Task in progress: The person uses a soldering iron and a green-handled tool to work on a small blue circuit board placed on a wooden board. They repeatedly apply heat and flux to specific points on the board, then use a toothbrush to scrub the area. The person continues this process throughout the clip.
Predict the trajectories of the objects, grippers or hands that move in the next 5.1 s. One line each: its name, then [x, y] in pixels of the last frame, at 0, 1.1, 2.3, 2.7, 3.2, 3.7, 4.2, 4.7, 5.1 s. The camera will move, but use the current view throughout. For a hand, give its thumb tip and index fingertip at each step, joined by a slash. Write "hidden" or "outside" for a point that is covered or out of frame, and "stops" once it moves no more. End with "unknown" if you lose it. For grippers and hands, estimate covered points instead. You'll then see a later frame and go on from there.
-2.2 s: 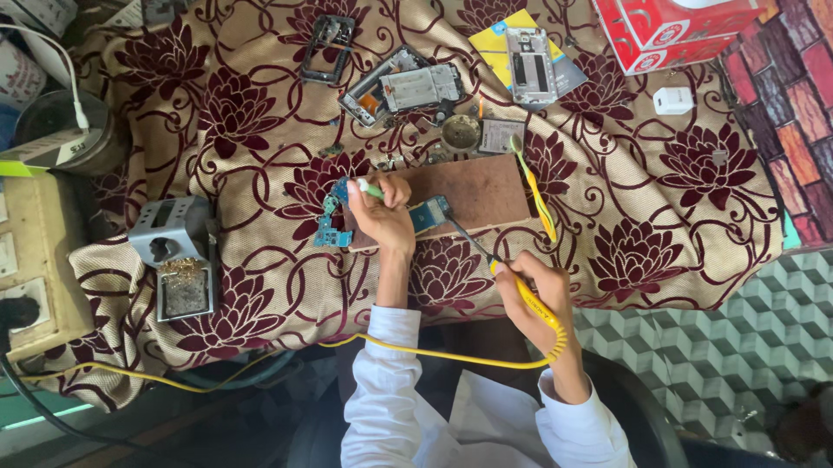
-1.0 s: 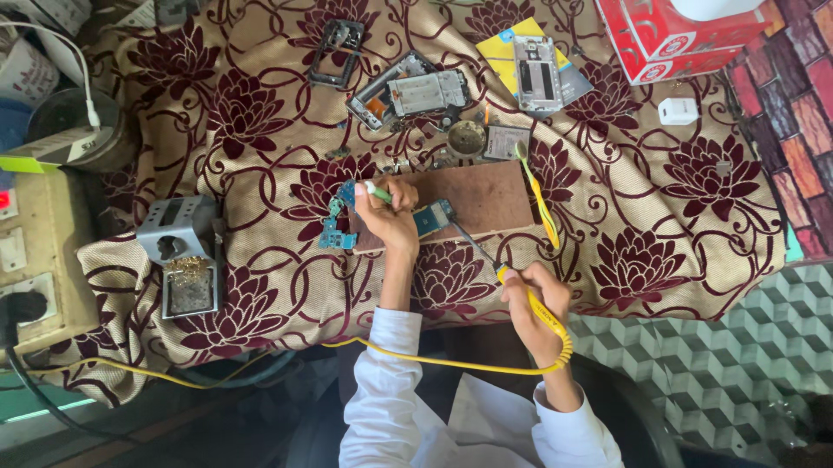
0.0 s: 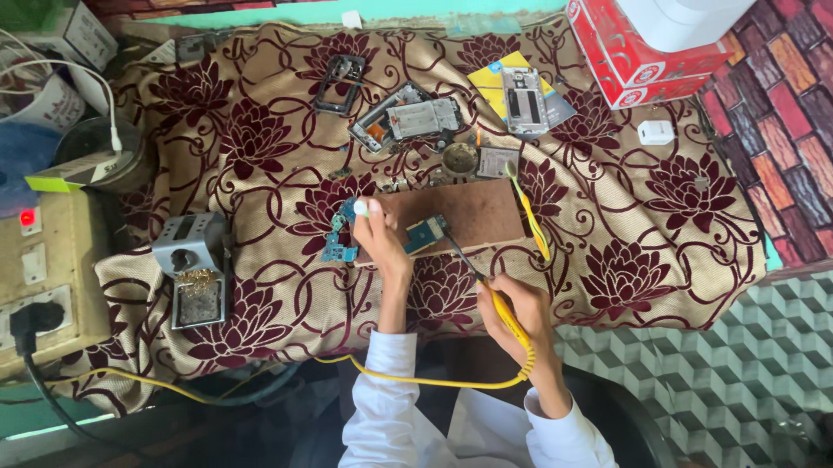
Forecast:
yellow soldering iron: [500, 304] [508, 300] [503, 311] [519, 305] [503, 310] [524, 299] [531, 304] [528, 303] [523, 304]
green-handled tool: [366, 213] [415, 255] [420, 268] stops
left hand: [373, 203]/[383, 214] [406, 259]/[411, 232] [407, 266]/[423, 233] [403, 267]/[426, 236] [403, 268]/[427, 236] [405, 271]/[427, 235] stops
right hand: [479, 287]/[490, 295] [492, 282]/[501, 298] [487, 298]/[498, 305] [505, 291]/[511, 308] [486, 302]/[495, 294] [512, 284]/[514, 301] [521, 292]/[525, 301] [515, 290]/[518, 299] [511, 293]/[516, 301]

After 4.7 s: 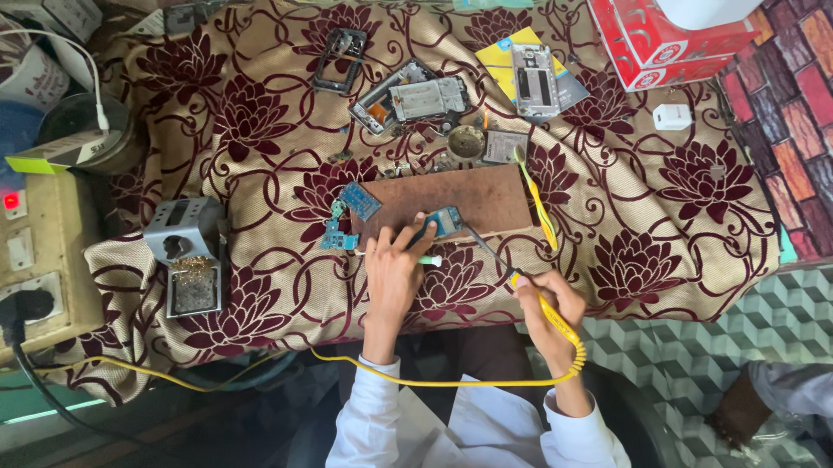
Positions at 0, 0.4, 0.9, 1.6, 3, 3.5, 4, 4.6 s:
yellow soldering iron: [535, 295] [530, 296] [528, 292] [525, 293] [505, 310] [509, 297] [505, 293] [505, 292]
right hand: [522, 281]/[525, 291] [518, 285]/[523, 293] [516, 279]/[519, 287] [513, 278]/[518, 290] [492, 298]/[498, 285] [492, 282]/[500, 273] [488, 278]/[496, 271] [487, 276]/[495, 272]

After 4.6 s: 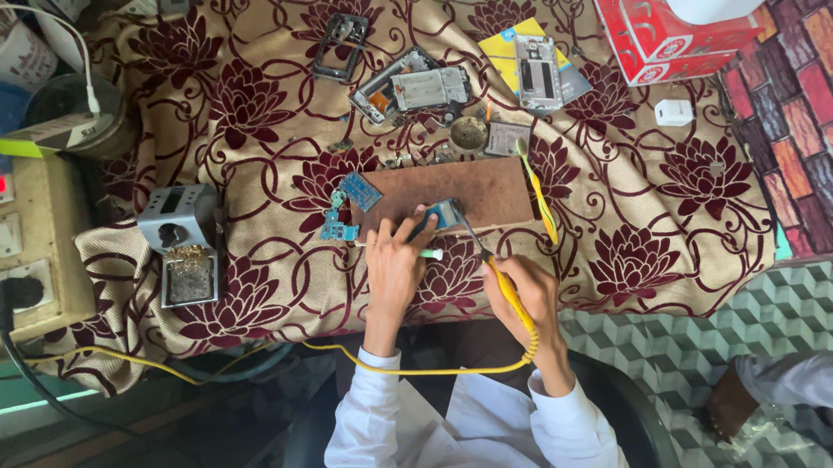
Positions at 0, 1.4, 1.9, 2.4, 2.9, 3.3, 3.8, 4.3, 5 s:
yellow soldering iron: [505, 283] [517, 299] [528, 288] [523, 296] [488, 315] [517, 304] [500, 314] [498, 315] [517, 295]
green-handled tool: [426, 254] [423, 253] [424, 254] [423, 255] [424, 256] [425, 257] [424, 257] [423, 258] [429, 270]
left hand: [415, 256]/[434, 215] [411, 253]/[432, 214] [411, 255]/[433, 217] [411, 255]/[433, 218] [412, 259]/[433, 218] [412, 258]/[434, 220] [411, 259]/[432, 220] [414, 260]/[433, 221] [448, 258]/[437, 229]
right hand: [487, 267]/[496, 263] [504, 280]/[511, 287] [514, 273]/[518, 288] [512, 279]/[513, 292] [476, 299]/[485, 299] [508, 286]/[507, 297] [485, 296]/[492, 298] [485, 296]/[491, 300] [503, 281]/[508, 288]

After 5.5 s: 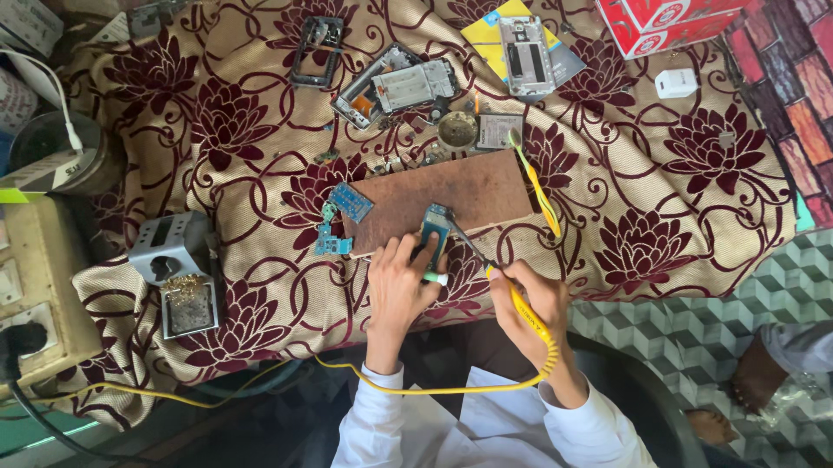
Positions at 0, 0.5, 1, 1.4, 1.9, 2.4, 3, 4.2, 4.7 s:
green-handled tool: [431, 277] [435, 275] [438, 280] [437, 280] [432, 288] [441, 264] [432, 256] stops
left hand: [442, 259]/[434, 235] [444, 263]/[434, 236] [445, 261]/[435, 237] [446, 263]/[435, 237] [436, 262]/[416, 269] [445, 254]/[431, 255] [436, 255]/[428, 248] stops

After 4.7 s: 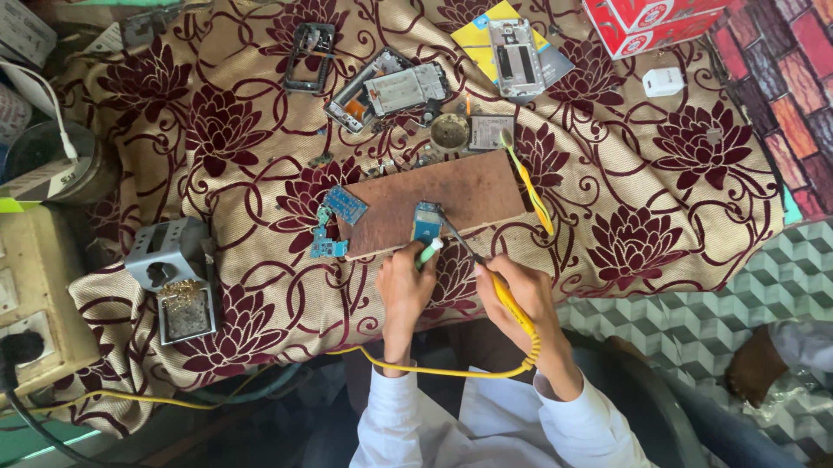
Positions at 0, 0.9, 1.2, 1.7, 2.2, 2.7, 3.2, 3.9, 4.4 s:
yellow soldering iron: [498, 286] [494, 289] [504, 285] [507, 283] [497, 289] [506, 285] stops
right hand: [478, 271]/[490, 278] [474, 275]/[487, 280] [486, 267]/[495, 277] [485, 262]/[498, 276] [475, 274]/[486, 275] [484, 267]/[496, 277] [495, 265]/[499, 270] stops

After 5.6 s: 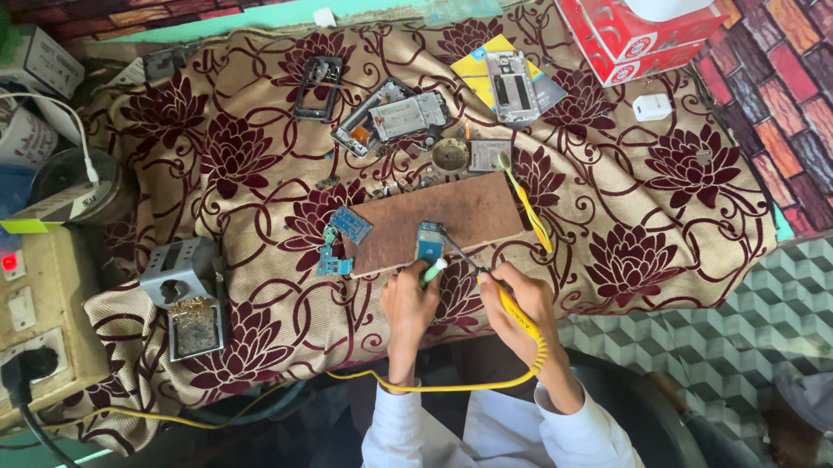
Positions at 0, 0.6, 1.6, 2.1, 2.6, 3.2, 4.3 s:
yellow soldering iron: [502, 296] [498, 294] [495, 293] [502, 294] [499, 290] [493, 294] [518, 245]
right hand: [481, 278]/[493, 290] [480, 285]/[489, 289] [477, 286]/[488, 283] [482, 277]/[495, 291] [479, 278]/[496, 290] [472, 279]/[489, 287] [498, 225]/[502, 229]

